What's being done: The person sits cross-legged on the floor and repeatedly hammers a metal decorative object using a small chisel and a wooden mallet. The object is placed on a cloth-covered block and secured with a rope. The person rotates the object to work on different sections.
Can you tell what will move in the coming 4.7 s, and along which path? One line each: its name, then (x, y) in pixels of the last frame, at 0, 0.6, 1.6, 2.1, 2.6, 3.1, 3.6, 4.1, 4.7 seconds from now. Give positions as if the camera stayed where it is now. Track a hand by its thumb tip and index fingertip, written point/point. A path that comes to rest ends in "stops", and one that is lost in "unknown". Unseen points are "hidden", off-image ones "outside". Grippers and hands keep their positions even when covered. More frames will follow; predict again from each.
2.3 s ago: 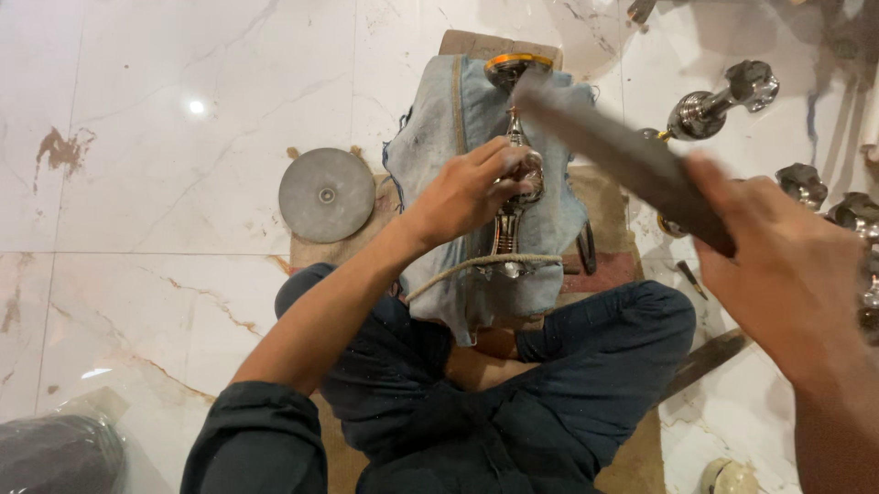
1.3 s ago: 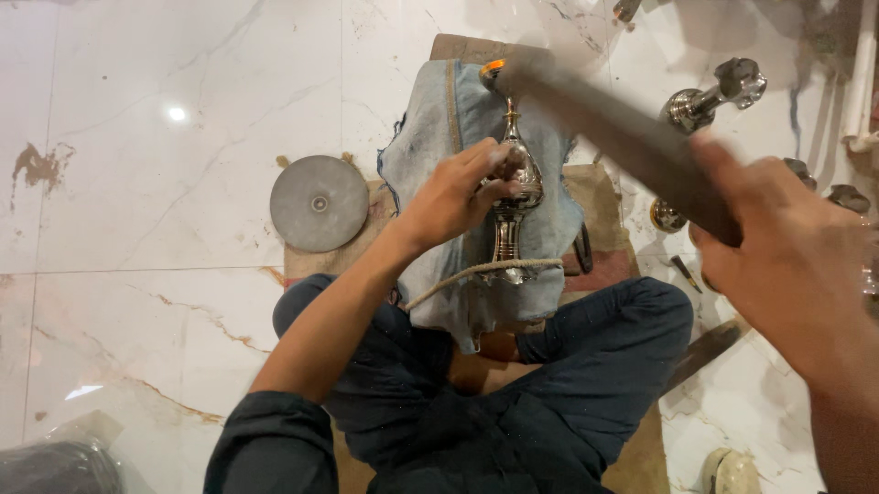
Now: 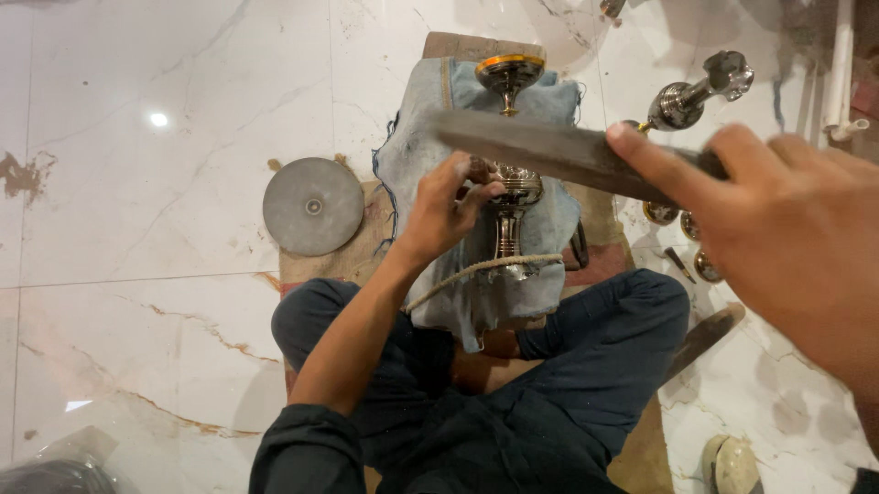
flat wooden mallet stick: (611, 162) (815, 149) (658, 133) (593, 169) (589, 164) (757, 164) (717, 145) (723, 151) (631, 159)
small metal chisel: (479, 170) (486, 153) (431, 120) (475, 83) (467, 72) (556, 148) (542, 154) (520, 138) (537, 151)
left hand: (499, 188)/(492, 170) (499, 180)/(503, 150) (449, 113)/(424, 94) (501, 87)/(483, 59) (504, 85)/(479, 48) (540, 175)/(572, 126) (529, 176)/(544, 140) (530, 160)/(538, 119) (529, 177)/(543, 145)
right hand: (702, 205)/(625, 144) (699, 200)/(722, 165) (596, 224)/(637, 168) (558, 216)/(578, 166) (552, 217)/(576, 175) (667, 226)/(746, 171) (639, 205)/(686, 150) (648, 219)/(716, 167) (652, 211)/(691, 137)

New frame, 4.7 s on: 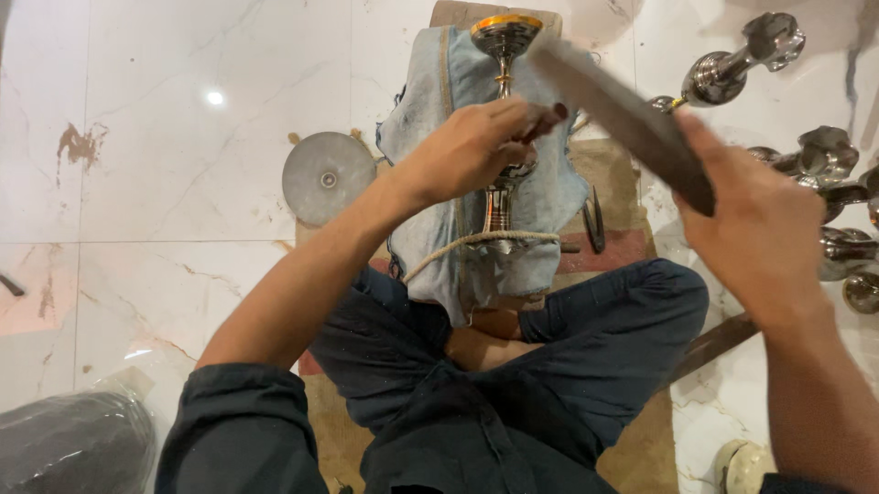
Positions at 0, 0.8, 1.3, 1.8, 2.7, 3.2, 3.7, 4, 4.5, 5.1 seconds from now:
flat wooden mallet stick: (646, 137) (810, 136) (744, 118) (738, 134) (599, 152) (780, 101) (587, 115) (599, 163) (749, 88) (533, 145)
small metal chisel: (541, 126) (539, 119) (527, 132) (504, 117) (482, 157) (497, 123) (486, 140) (486, 157) (492, 136) (464, 165)
left hand: (532, 154)/(548, 120) (534, 151)/(552, 101) (526, 156)/(537, 123) (520, 139)/(519, 103) (513, 166)/(506, 134) (518, 147)/(525, 112) (508, 162)/(498, 141) (514, 166)/(505, 145) (504, 160)/(505, 135) (493, 159)/(484, 147)
right hand: (667, 194)/(712, 112) (708, 194)/(842, 123) (690, 192)/(731, 118) (702, 220)/(796, 135) (671, 194)/(642, 107) (734, 187)/(799, 135) (678, 186)/(624, 99) (706, 212)/(647, 129) (681, 163)/(712, 114) (613, 175)/(558, 95)

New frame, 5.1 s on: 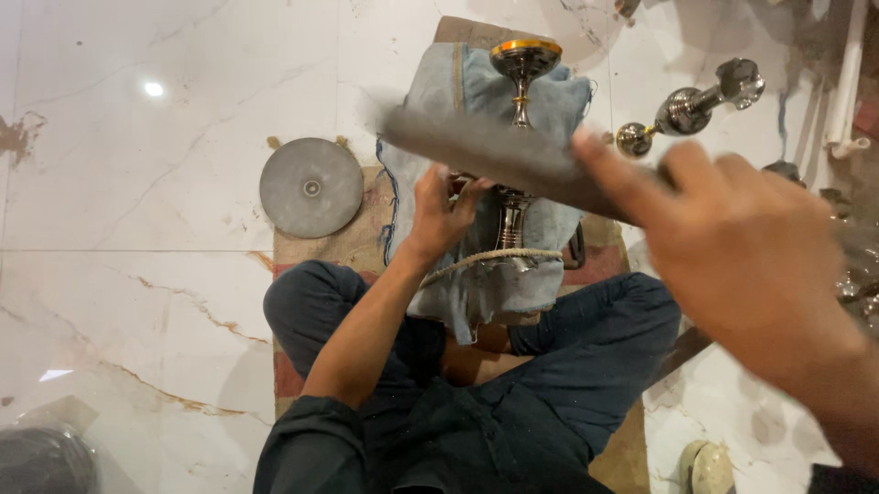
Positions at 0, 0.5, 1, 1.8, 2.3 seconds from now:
flat wooden mallet stick: (556, 167) (581, 254) (613, 227) (576, 175) (680, 180)
small metal chisel: (460, 180) (475, 224) (492, 216) (440, 136) (539, 141)
engraved metal vase with gold-rimmed base: (515, 196) (511, 160) (509, 152) (524, 169) (524, 169)
left hand: (489, 175)/(480, 163) (502, 222)/(483, 212) (529, 210)/(514, 197) (461, 151)/(444, 115) (534, 171)/(559, 118)
right hand: (628, 199)/(593, 123) (520, 302)/(554, 264) (558, 271)/(586, 233) (536, 218)/(555, 176) (649, 253)/(732, 191)

